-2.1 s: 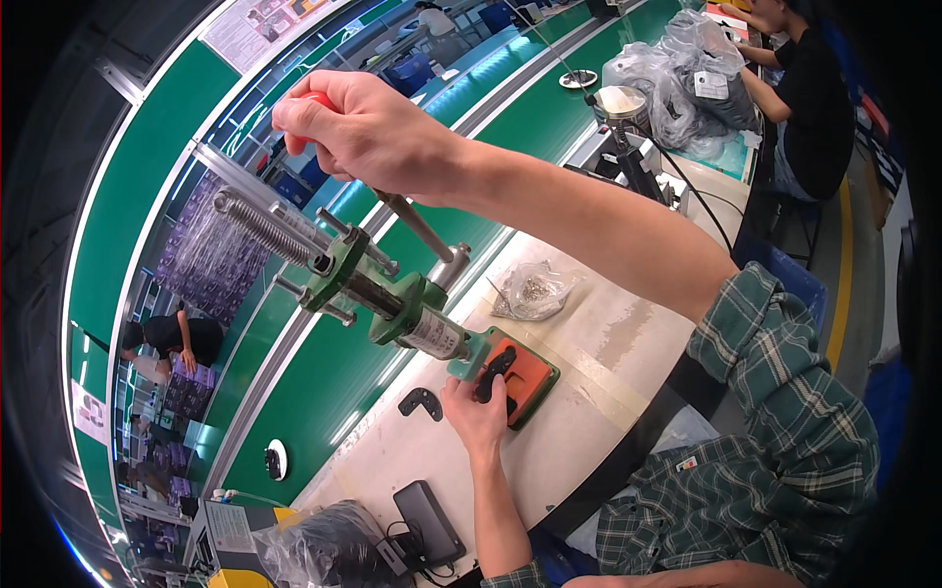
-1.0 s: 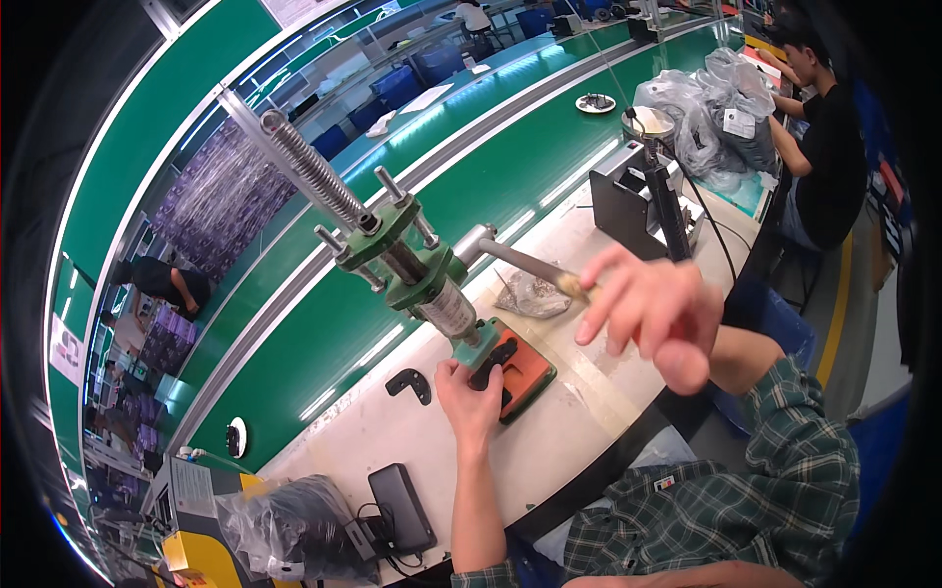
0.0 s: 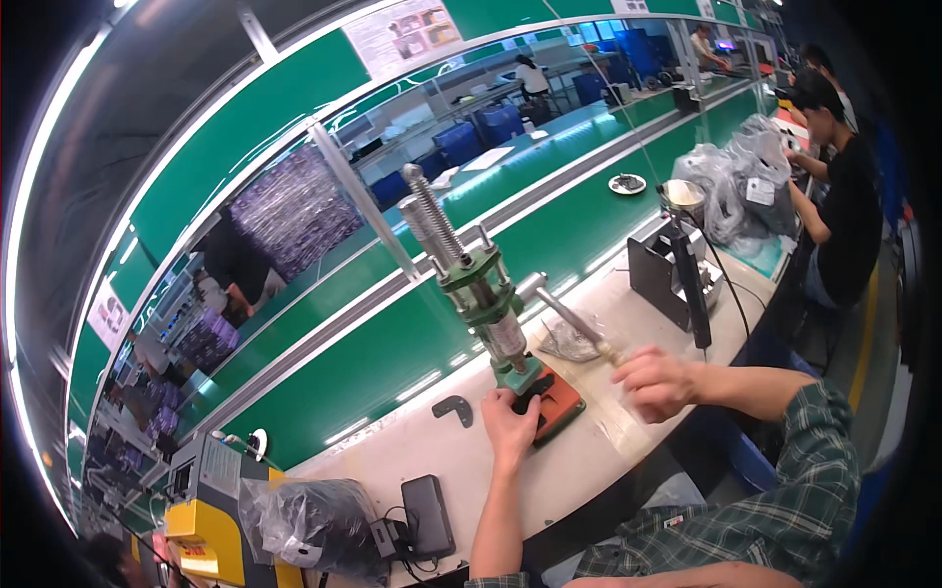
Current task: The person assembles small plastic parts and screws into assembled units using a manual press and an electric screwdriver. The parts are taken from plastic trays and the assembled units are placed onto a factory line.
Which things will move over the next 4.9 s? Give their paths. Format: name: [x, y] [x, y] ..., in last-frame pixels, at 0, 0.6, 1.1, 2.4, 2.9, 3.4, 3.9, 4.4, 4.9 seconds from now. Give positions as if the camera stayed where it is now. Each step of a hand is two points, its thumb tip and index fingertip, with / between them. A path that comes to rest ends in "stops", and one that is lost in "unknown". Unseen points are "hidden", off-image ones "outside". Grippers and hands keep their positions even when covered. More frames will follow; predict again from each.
press lever with red ball knob: [586, 332] [457, 216] [490, 213] stops
black electric screwdriver: [690, 287] [690, 287] [695, 276] [706, 204] [712, 208] [709, 211] [712, 209] [722, 243] [674, 287]
black curved plastic part: [533, 392] [496, 395] [473, 407] [633, 388] [633, 388] [632, 387] [632, 385] [635, 390] [648, 391]
left hand: [535, 397]/[520, 396] [525, 397]/[499, 385] [481, 405]/[470, 402] [636, 395]/[627, 382] unknown
right hand: [624, 395]/[622, 393] [506, 181]/[501, 131] [686, 294]/[702, 268] [689, 188]/[689, 192] [698, 191]/[697, 196] [693, 193]/[692, 194] [698, 194]/[698, 196] [717, 220]/[706, 227] [657, 284]/[648, 278]

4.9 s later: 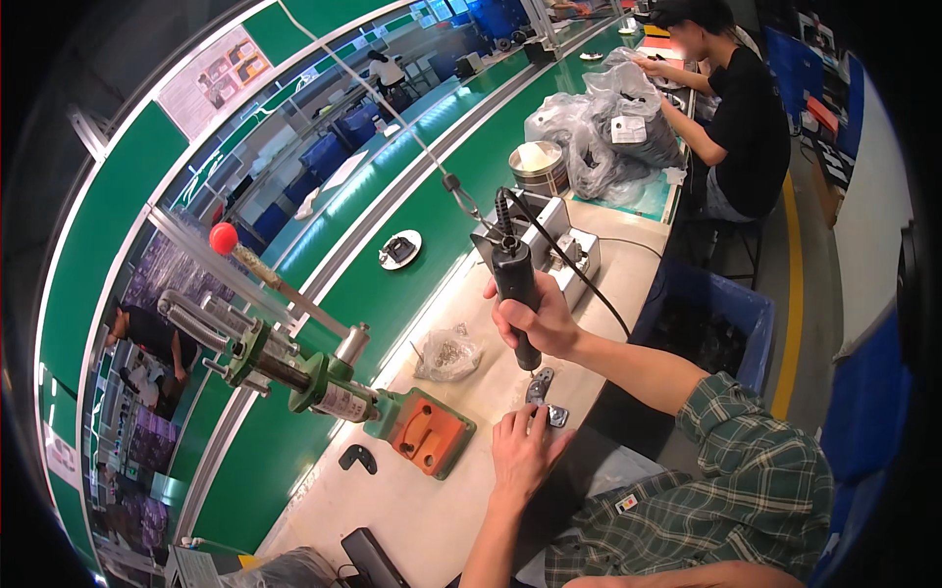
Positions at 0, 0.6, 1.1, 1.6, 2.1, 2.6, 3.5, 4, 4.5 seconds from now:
black electric screwdriver: [518, 301] [509, 303] [507, 311] [504, 317] [499, 330] [501, 339] [561, 245] [571, 243] [566, 269]
black curved plastic part: [542, 395] [546, 383] [546, 385] [545, 388] [544, 390] [543, 396] [524, 401] [542, 423] hidden
right hand: [497, 302]/[490, 292] [495, 294]/[501, 296] [498, 299]/[498, 296] [496, 310]/[496, 303] [487, 348]/[488, 328] [493, 362]/[498, 354] [537, 256]/[548, 235] [567, 273]/[579, 233] [693, 376]/[688, 367]

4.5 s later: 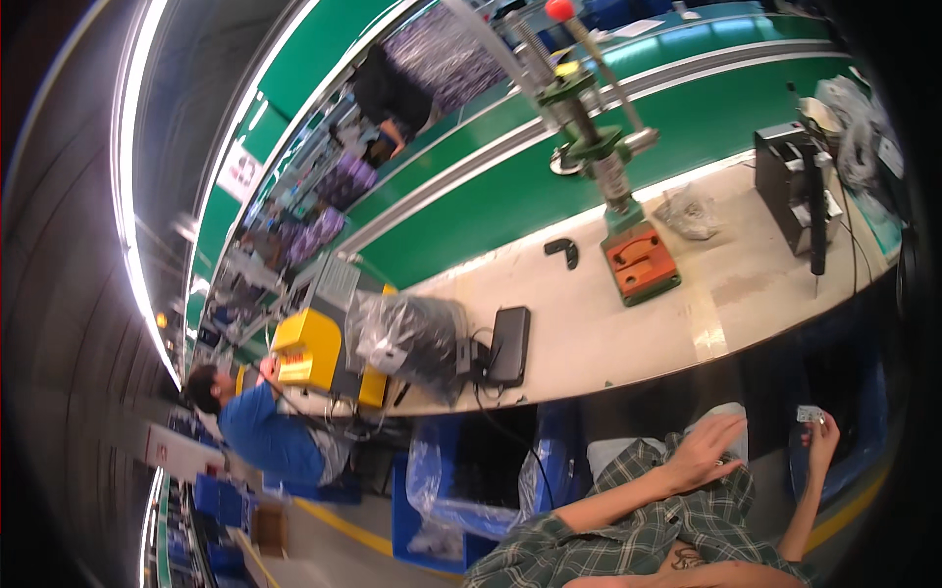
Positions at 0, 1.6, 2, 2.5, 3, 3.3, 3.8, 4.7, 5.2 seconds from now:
black curved plastic part: hidden hidden [587, 366] [638, 261] [641, 281] [629, 260] [633, 258] [630, 257] [622, 256]
left hand: [731, 451]/[738, 417] [485, 468]/[479, 468] [569, 366]/[561, 363] [615, 278]/[616, 267] [613, 288]/[612, 286] [627, 300]/[630, 303] [635, 296]/[627, 270] [633, 300]/[629, 275] [623, 302]/[621, 273]
right hand: [819, 425]/[823, 414] [676, 411]/[670, 407] [625, 367]/[613, 338] [667, 274]/[659, 266] [651, 260]/[643, 246] [645, 269]/[645, 248] [643, 255]/[646, 246] [643, 296]/[645, 240] [633, 296]/[647, 242]

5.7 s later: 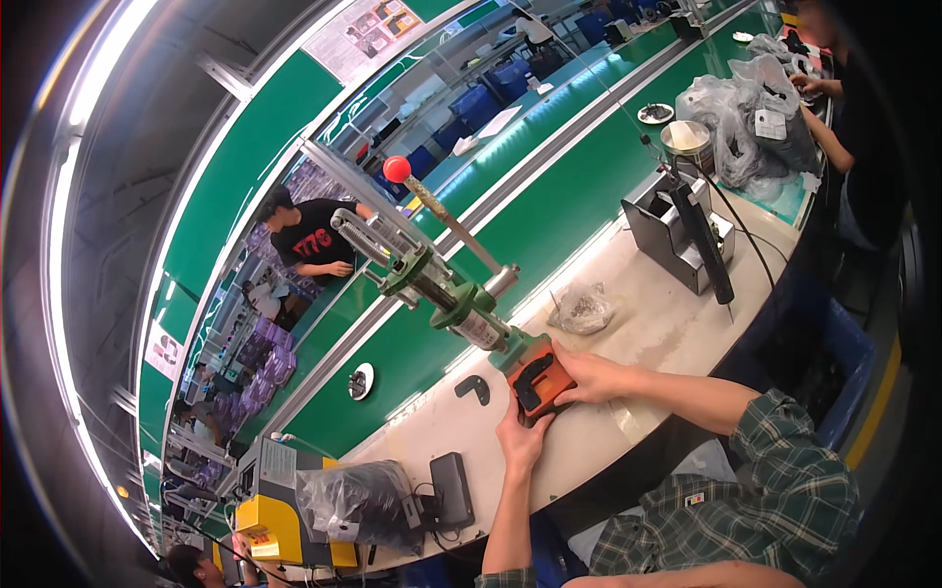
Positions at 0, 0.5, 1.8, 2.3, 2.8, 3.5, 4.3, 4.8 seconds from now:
small black plastic piece: hidden hidden hidden hidden [537, 438] [544, 385] hidden hidden
left hand: [555, 410]/[518, 380] [557, 404]/[519, 375] [321, 508]/[318, 507] [334, 503]/[330, 499] [536, 442]/[536, 426] [514, 416]/[513, 411] [538, 392]/[534, 382] [536, 394]/[533, 385]
right hand: [558, 402]/[558, 335] [563, 394]/[564, 330] [631, 387]/[626, 379] [632, 388]/[629, 382] [552, 433]/[540, 421] [564, 392]/[554, 384] [546, 356]/[547, 349] [574, 319]/[574, 316]

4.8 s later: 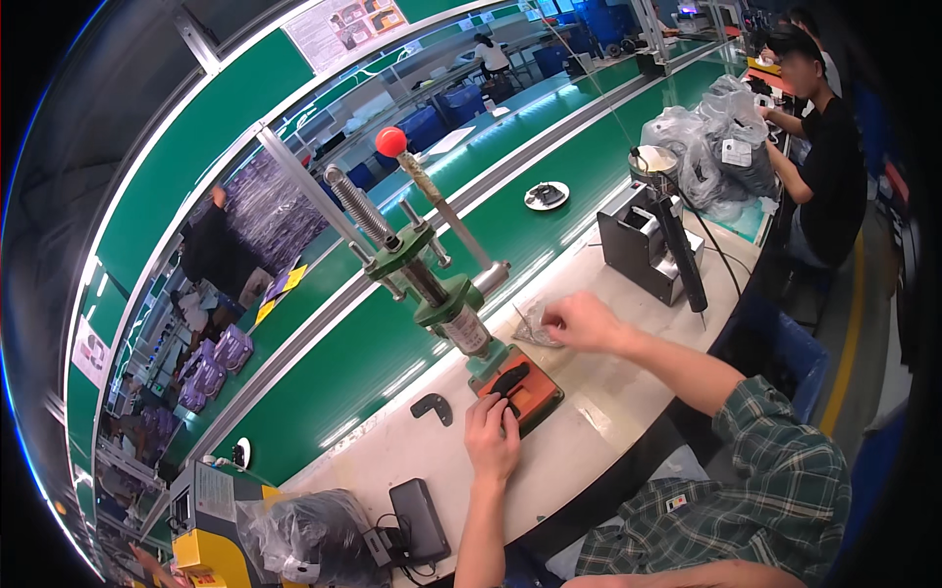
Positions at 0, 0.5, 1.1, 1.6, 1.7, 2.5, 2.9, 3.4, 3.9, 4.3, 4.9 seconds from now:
left hand: [511, 409]/[507, 399] [512, 390]/[493, 380] [519, 388]/[502, 379] stops
right hand: [550, 330]/[548, 326] [566, 320]/[561, 318] [535, 360]/[529, 355] [523, 368]/[518, 364] [523, 370]/[519, 366] [515, 375]/[509, 367] [520, 373]/[509, 369] [524, 377]/[512, 374] [527, 227]/[517, 211] [368, 117]/[383, 146] [378, 116]/[382, 140]

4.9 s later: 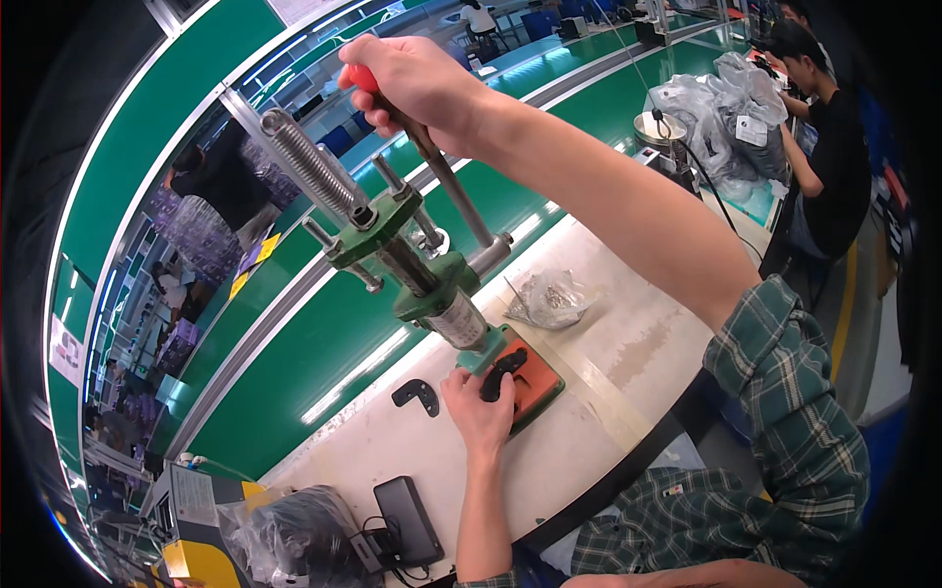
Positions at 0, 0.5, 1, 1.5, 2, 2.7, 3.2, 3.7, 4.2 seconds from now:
press lever with red ball knob: [433, 159] [451, 167] [449, 171] [450, 169] [470, 178] stops
right hand: [342, 55]/[348, 87] [362, 44]/[357, 80] [362, 50]/[356, 79] [361, 43]/[360, 77] [413, 56]/[402, 108] [406, 57]/[396, 105] stops

